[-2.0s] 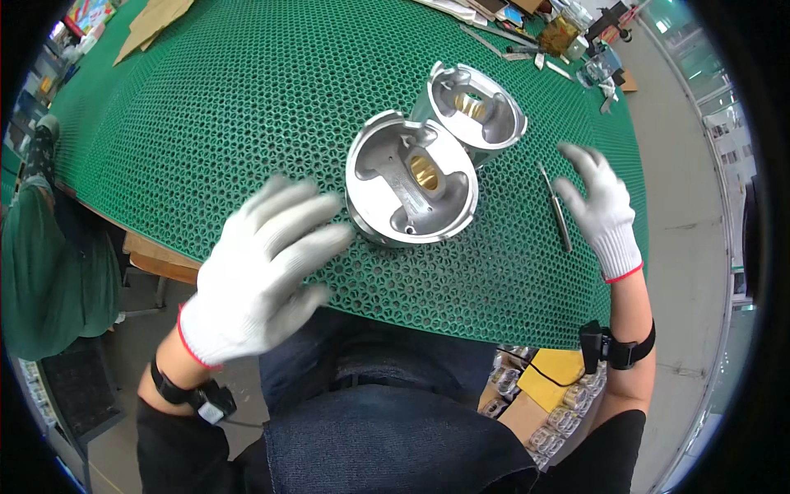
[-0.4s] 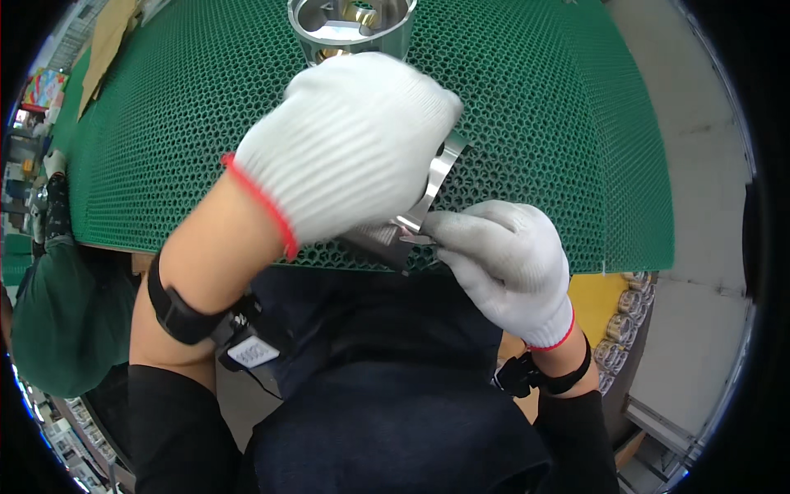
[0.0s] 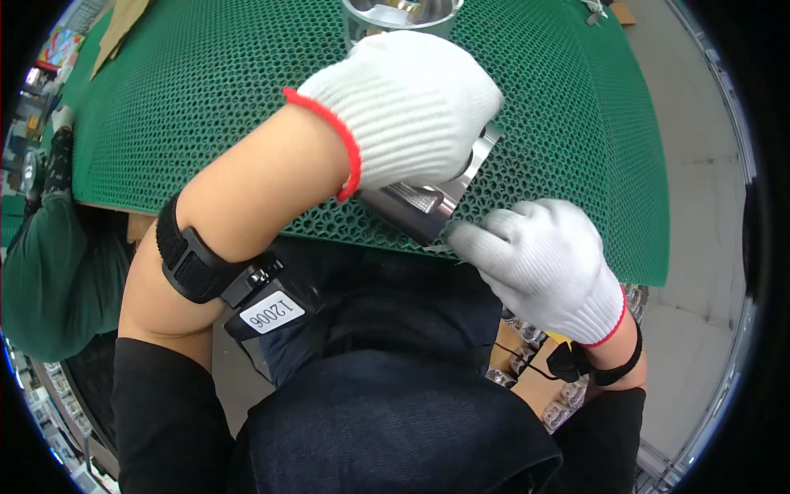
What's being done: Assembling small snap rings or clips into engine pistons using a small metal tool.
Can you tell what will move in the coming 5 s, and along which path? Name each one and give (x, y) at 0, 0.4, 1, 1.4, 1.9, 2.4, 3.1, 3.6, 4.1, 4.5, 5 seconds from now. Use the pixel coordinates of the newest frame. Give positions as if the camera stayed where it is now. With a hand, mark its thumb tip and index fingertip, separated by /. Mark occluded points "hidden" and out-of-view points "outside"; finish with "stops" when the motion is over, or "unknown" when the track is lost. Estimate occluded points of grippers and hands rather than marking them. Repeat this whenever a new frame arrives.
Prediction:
aluminium piston with brass bushings: (426, 185) (303, 144) (382, 187) (421, 205) (428, 177) (282, 140) (145, 65) (137, 60) (137, 60) (137, 60) hidden
aluminium piston with brass bushings: (401, 17) (401, 17) (401, 17) (401, 17) (401, 17) (401, 17) (401, 17) (353, 83) (403, 220) (445, 211) (424, 178)
thin pointed metal tool: (447, 251) (453, 233) (463, 207) (469, 190) (457, 238) (494, 234) (536, 228) (564, 232) (483, 241) (464, 232) (452, 243)
left hand: (432, 124)/(462, 105) (298, 220)/(220, 122) (375, 167)/(406, 101) (416, 185)/(456, 134) (435, 123)/(450, 95) (233, 251)/(227, 168) (163, 52)/(158, 24) (331, 113)/(358, 93) (395, 205)/(420, 144) (443, 196)/(472, 141) (443, 115)/(455, 106)
right hand: (488, 263)/(464, 241) (501, 284)/(477, 272) (512, 250)/(481, 264) (473, 202)/(460, 217) (469, 245)/(486, 239) unknown

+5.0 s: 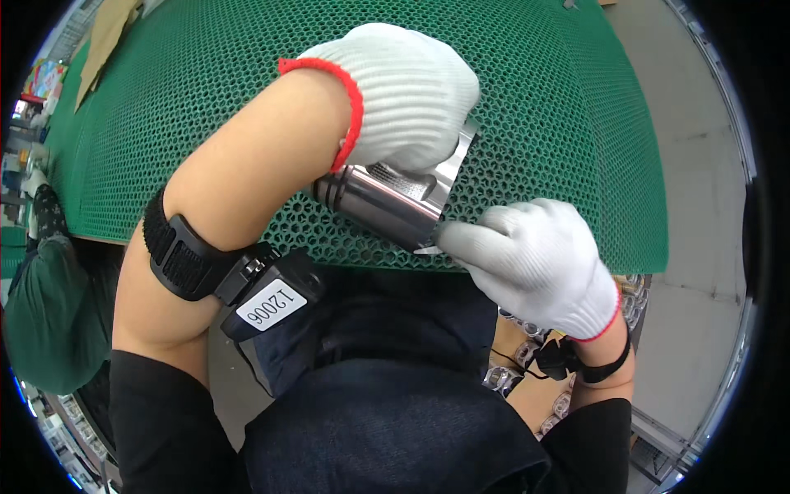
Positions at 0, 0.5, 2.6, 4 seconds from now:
aluminium piston with brass bushings: (397, 188) (297, 152) (305, 138) hidden
thin pointed metal tool: (434, 251) (461, 285) (543, 107) (543, 107)
left hand: (410, 121)/(425, 109) (318, 256)/(205, 139) (294, 234)/(315, 182) (557, 293)/(565, 230)
right hand: (473, 260)/(456, 244) (456, 300)/(434, 276) unknown

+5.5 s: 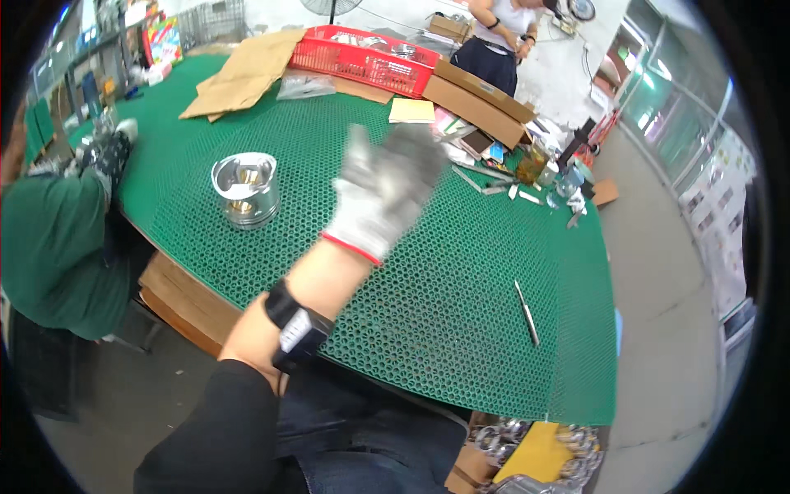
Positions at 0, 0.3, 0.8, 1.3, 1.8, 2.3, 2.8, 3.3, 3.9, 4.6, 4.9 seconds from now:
aluminium piston with brass bushings: hidden (493, 377) (417, 308) (417, 308) (417, 308) (417, 308) (422, 299) (386, 297) (366, 302) (411, 369) (406, 380)
aluminium piston with brass bushings: hidden (550, 336) (474, 274) stops
thin pointed metal tool: (527, 312) (527, 312) (527, 312) (527, 312) (527, 312) (527, 312) (537, 315) (547, 318) (522, 345) (477, 384) (450, 381)
left hand: (354, 127)/(408, 126) (204, 161)/(226, 155) (286, 376)/(297, 373) (440, 116)/(430, 111) (306, 405)/(309, 396) (427, 329)/(460, 311) (398, 345)/(411, 323) (357, 300)/(378, 280) (335, 304)/(329, 273) (419, 359)/(449, 332) (423, 367)/(448, 339)
right hand: outside (526, 366)/(535, 344) (504, 348)/(504, 331) (580, 227)/(576, 214) (481, 451)/(480, 444) (514, 405)/(508, 390) (530, 314)/(523, 295) (541, 327)/(540, 310) (467, 375)/(455, 352) (479, 389)/(468, 371) (446, 395)/(445, 381)

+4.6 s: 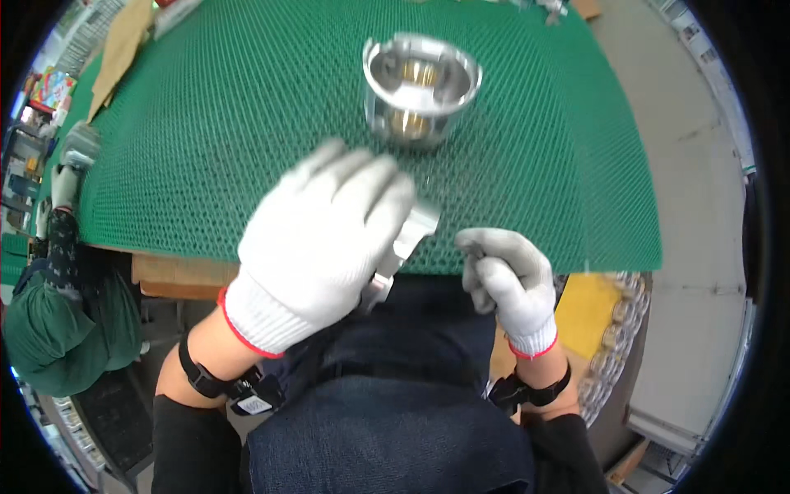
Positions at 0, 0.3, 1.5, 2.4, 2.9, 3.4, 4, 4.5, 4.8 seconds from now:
aluminium piston with brass bushings: (389, 247) (381, 266) (343, 190) (375, 230) (403, 243) (375, 209) (136, 139) (130, 135) (130, 135)
aluminium piston with brass bushings: (418, 90) (418, 90) (418, 90) (418, 90) (418, 90) (418, 90) (418, 90) (323, 200) (346, 204)
thin pointed metal tool: (474, 252) (425, 259) hidden (499, 252) (427, 263) hidden hidden hidden hidden
left hand: (378, 235)/(402, 185) (379, 248)/(396, 197) (330, 184)/(312, 112) (369, 206)/(396, 150) (404, 210)/(425, 169) (391, 192)/(416, 149) (158, 143)/(140, 102) (281, 215)/(271, 153) (335, 201)/(326, 132)
right hand: (482, 257)/(461, 233) (431, 279)/(422, 260) (476, 296)/(460, 282) (496, 256)/(471, 274) (427, 274)/(438, 267) (489, 253)/(490, 246) (507, 228)/(512, 222) (515, 227)/(517, 218) (512, 241)/(503, 230)

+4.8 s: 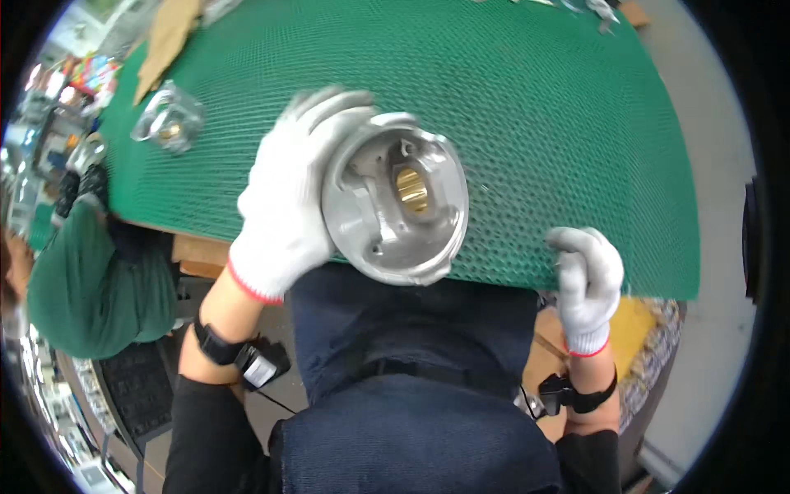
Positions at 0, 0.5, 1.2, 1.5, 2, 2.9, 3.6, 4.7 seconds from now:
aluminium piston with brass bushings: (395, 200) (469, 230) (370, 171) (402, 165) (472, 229) (400, 168) (323, 155) hidden
thin pointed metal tool: hidden (488, 251) (480, 289) (478, 298) hidden hidden (558, 139) (558, 139)
left hand: (384, 195)/(378, 123) (471, 206)/(494, 162) (369, 209)/(306, 116) (368, 231)/(308, 135) (467, 220)/(499, 172) (381, 146)/(366, 78) (334, 219)/(336, 174) (610, 309)/(634, 251)
right hand: (560, 250)/(552, 238) (484, 258)/(492, 257) (518, 309)/(505, 309) (477, 307)/(464, 319) (540, 261)/(511, 275) (536, 175)/(530, 152) (562, 223)/(565, 187) (557, 326)/(564, 322)

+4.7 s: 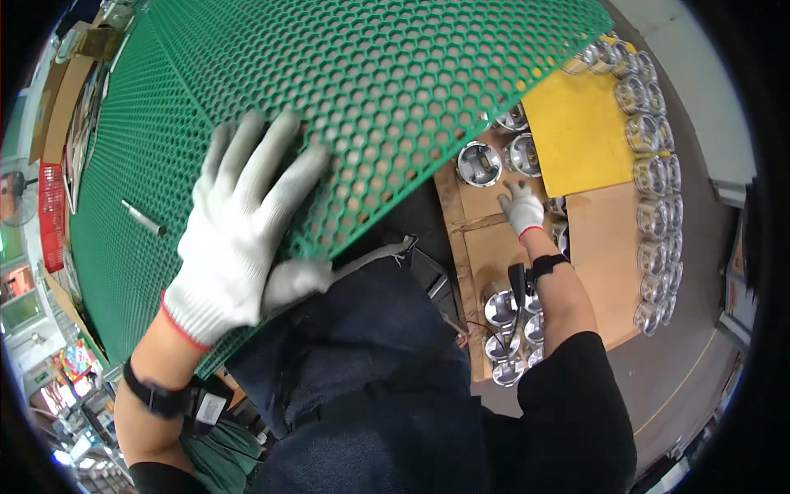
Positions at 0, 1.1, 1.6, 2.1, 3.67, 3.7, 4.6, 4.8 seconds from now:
aluminium piston with brass bushings: hidden hidden (522, 376) (134, 313) (142, 384) (142, 381) (162, 363) (162, 354)
aluminium piston with brass bushings: hidden hidden (578, 339) (79, 262) (95, 274) stops
thin pointed metal tool: (143, 217) (143, 217) (143, 217) hidden (182, 354) (180, 361) (157, 372) (167, 380)
left hand: (342, 285)/(315, 149) (372, 248)/(347, 132) (274, 420)/(254, 391) (188, 424)/(168, 413) (142, 382)/(122, 375) (132, 380)/(119, 371) (149, 350)/(126, 326) (123, 324)/(118, 301)
right hand: (496, 197)/(504, 182) (491, 222)/(499, 209) (555, 371)/(570, 335) (113, 306)/(102, 281) (183, 347)/(187, 315) (185, 358)/(188, 327) (166, 374)/(153, 371) (175, 374)/(158, 376)

